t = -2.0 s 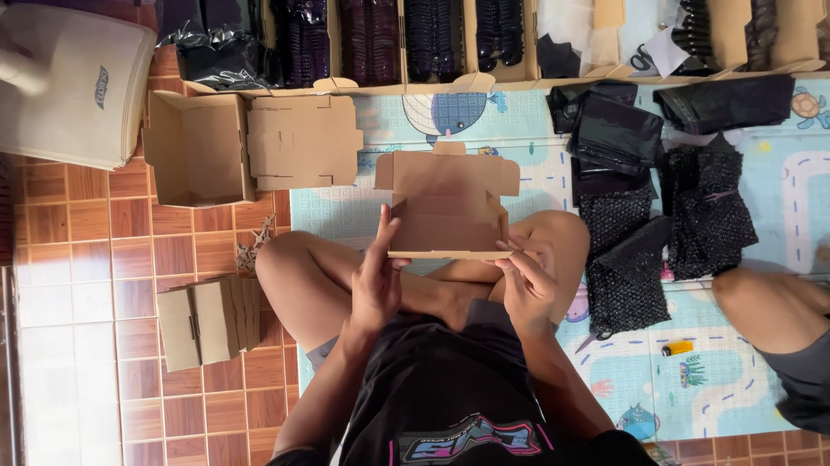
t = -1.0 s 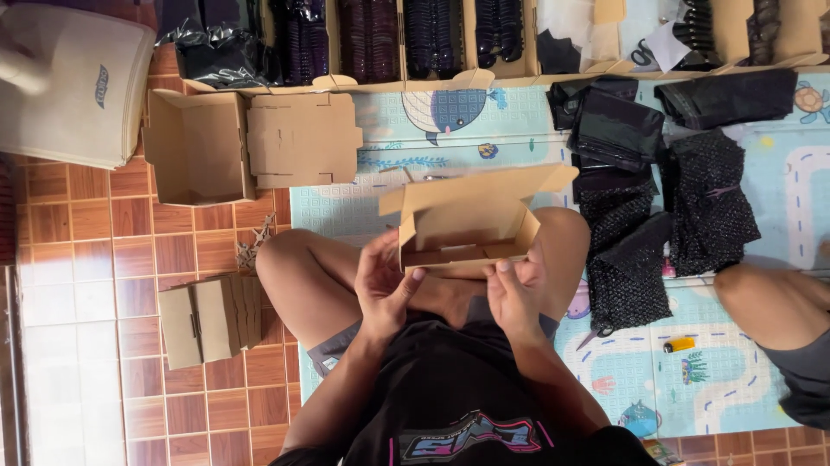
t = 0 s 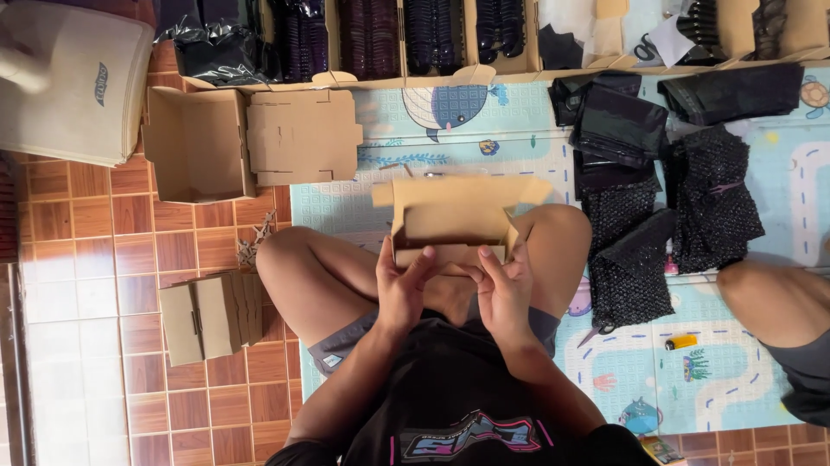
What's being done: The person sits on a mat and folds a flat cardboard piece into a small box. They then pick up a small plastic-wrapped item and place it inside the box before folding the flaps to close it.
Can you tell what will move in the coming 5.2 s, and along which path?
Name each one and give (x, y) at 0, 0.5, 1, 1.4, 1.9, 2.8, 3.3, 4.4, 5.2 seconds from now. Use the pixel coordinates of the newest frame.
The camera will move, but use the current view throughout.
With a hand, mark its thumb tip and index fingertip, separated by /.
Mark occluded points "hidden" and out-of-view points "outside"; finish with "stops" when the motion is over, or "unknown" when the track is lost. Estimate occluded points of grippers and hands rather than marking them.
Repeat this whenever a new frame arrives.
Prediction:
small brown cardboard box: (455, 227) (441, 207) (459, 218) (470, 233) (469, 240) (466, 251) (463, 226) (467, 216) (453, 220)
left hand: (434, 244)/(418, 241) (416, 230)/(378, 213) (454, 250)/(418, 221) (465, 267)/(445, 229) (456, 266)/(450, 228) (472, 293)/(445, 237) (453, 271)/(447, 231) (449, 280)/(442, 237) (446, 269)/(428, 213)
right hand: (483, 249)/(499, 226) (485, 249)/(500, 219) (459, 267)/(463, 244) (454, 275)/(463, 264) (457, 261)/(451, 259) (468, 227)/(477, 230) (447, 253)/(446, 249) (445, 241)/(452, 237) (433, 264)/(436, 253)

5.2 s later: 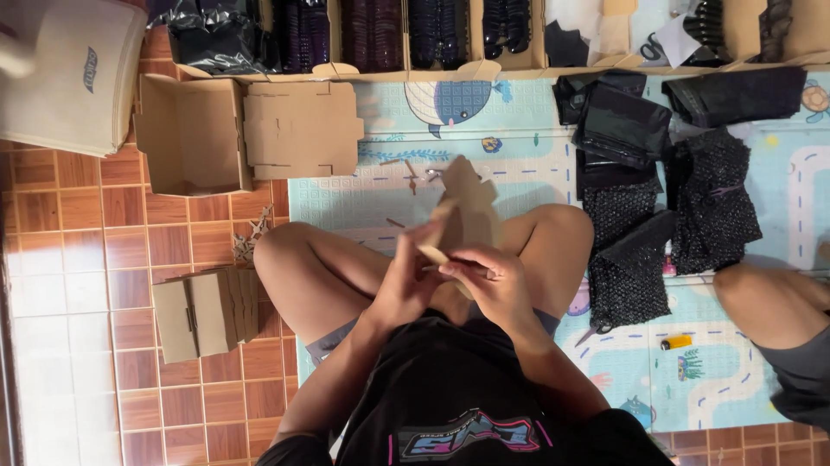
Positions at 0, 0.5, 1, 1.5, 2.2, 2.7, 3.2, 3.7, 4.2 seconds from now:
small brown cardboard box: (462, 223) (437, 205) (457, 217) (452, 215) (467, 209) (479, 214) (481, 215) (460, 198) (464, 195)
left hand: (453, 272)/(436, 215) (406, 245)/(380, 223) (430, 246)/(396, 225) (444, 246)/(418, 220) (426, 229)/(442, 223) (439, 243)/(453, 238) (480, 268)/(464, 226) (434, 249)/(424, 213) (402, 239)/(411, 210)
right hand: (441, 267)/(444, 256) (452, 262)/(441, 251) (473, 250)/(465, 246) (480, 246)/(466, 249) (461, 254)/(459, 256) (459, 259)/(451, 259) (456, 258)/(455, 266) (530, 249)/(525, 218) (509, 244)/(522, 210)

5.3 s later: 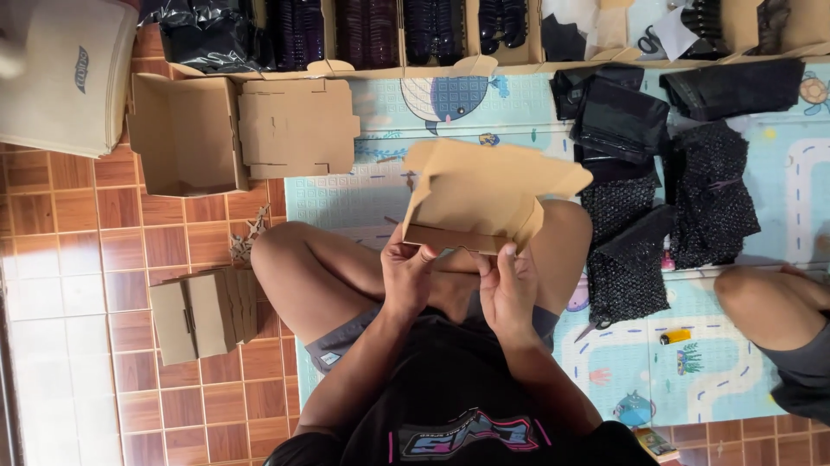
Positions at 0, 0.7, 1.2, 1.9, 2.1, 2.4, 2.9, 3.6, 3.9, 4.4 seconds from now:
small brown cardboard box: (475, 201) (451, 195) (446, 208) (457, 235) (459, 233) (459, 258) (465, 301) (455, 259) (455, 266) (430, 243)
left hand: (436, 240)/(428, 216) (426, 238)/(411, 227) (408, 238)/(372, 212) (401, 230)/(416, 237) (402, 236)/(386, 217) (387, 236)/(410, 237) (474, 277)/(496, 257) (483, 247)/(470, 240) (469, 245)/(443, 207) (421, 210)/(399, 201)
right hand: (505, 240)/(513, 212) (490, 243)/(488, 235) (482, 256)/(521, 208) (523, 248)/(496, 235) (513, 239)/(530, 226) (550, 239)/(523, 231) (535, 210)/(479, 252) (470, 234)/(476, 204) (473, 235)/(470, 213) (441, 288)/(466, 229)

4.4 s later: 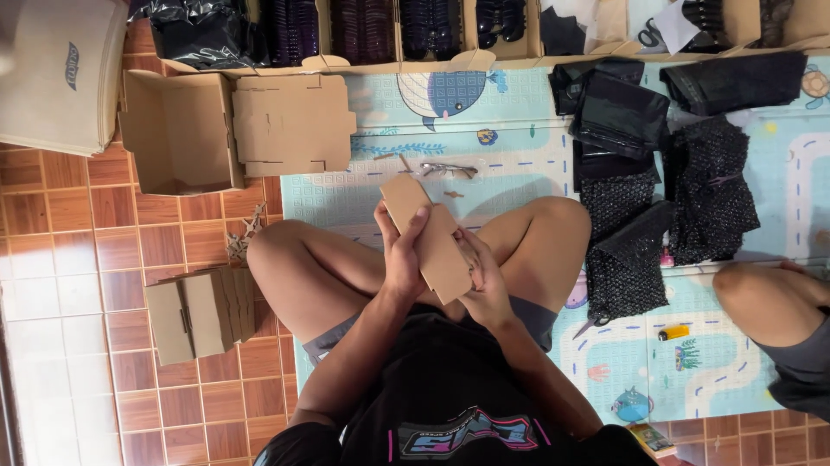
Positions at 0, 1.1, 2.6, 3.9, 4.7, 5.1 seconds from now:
small brown cardboard box: (428, 241) (415, 251) (415, 253) (406, 270) (364, 172) (368, 168)
plastic-wrapped eyeglasses: (447, 170) (447, 170) (447, 170) (447, 170) (447, 170) (431, 150)
left hand: (419, 208)/(396, 198) (424, 230)/(387, 208) (417, 222)/(399, 206) (393, 234)/(421, 267) (354, 192)/(323, 179) (358, 187)/(327, 172)
right hand: (439, 286)/(465, 227) (442, 263)/(444, 267) (434, 299)/(442, 264) (442, 279)/(442, 224) (461, 165)/(464, 150) (443, 173)/(443, 159)

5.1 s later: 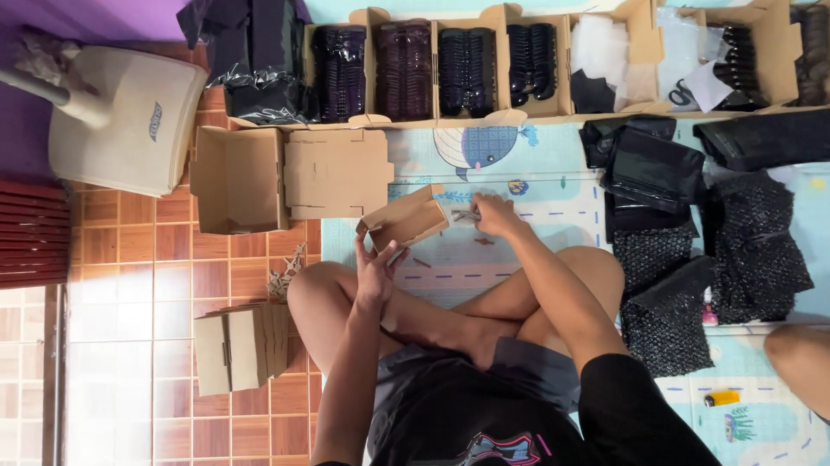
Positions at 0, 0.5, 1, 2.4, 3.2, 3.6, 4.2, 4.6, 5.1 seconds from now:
small brown cardboard box: (405, 221) (414, 227) (448, 257) (454, 274) (467, 285) (481, 295) (479, 298) (482, 300) (472, 294)
plastic-wrapped eyeglasses: (467, 215) (511, 230) (471, 279) (449, 306) (463, 316) (473, 321) (471, 321) (473, 330) (464, 319)
left hand: (395, 240)/(366, 224) (404, 246)/(375, 225) (433, 281)/(408, 235) (420, 274)/(410, 251) (451, 287)/(435, 256) (443, 286)/(439, 272) (446, 291)/(450, 274) (447, 288)/(445, 258) (414, 278)/(410, 242)
right hand: (474, 223)/(474, 210) (516, 200)/(509, 197) (468, 254)/(451, 247) (499, 282)/(492, 261) (511, 281)/(542, 277) (506, 285)/(514, 265) (509, 293)/(520, 268) (510, 297)/(530, 257) (562, 284)/(526, 249)

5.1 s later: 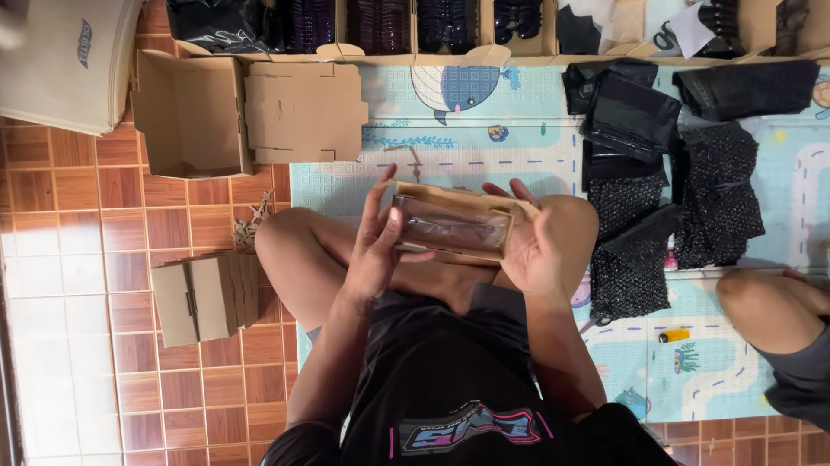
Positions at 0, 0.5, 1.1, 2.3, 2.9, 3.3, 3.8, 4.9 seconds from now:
small brown cardboard box: (454, 224) (446, 210) (471, 244) (450, 231) (451, 226) (456, 225) (480, 256) (488, 252)
plastic-wrapped eyeglasses: (451, 228) (441, 208) (461, 234) (444, 228) (446, 223) (456, 228) (480, 244) (499, 223)
left hand: (394, 205)/(389, 170) (429, 221)/(417, 184) (476, 257)/(454, 218) (466, 248)/(440, 216) (466, 234)/(444, 208) (508, 281)/(458, 199) (474, 316)/(479, 233) (492, 285)/(490, 217)
right hand: (547, 213)/(511, 177) (482, 260)/(466, 250) (504, 221)/(505, 185) (466, 321)/(458, 222) (452, 298)/(462, 223) (488, 276)/(488, 203) (515, 220)/(508, 201) (490, 238)/(522, 192)

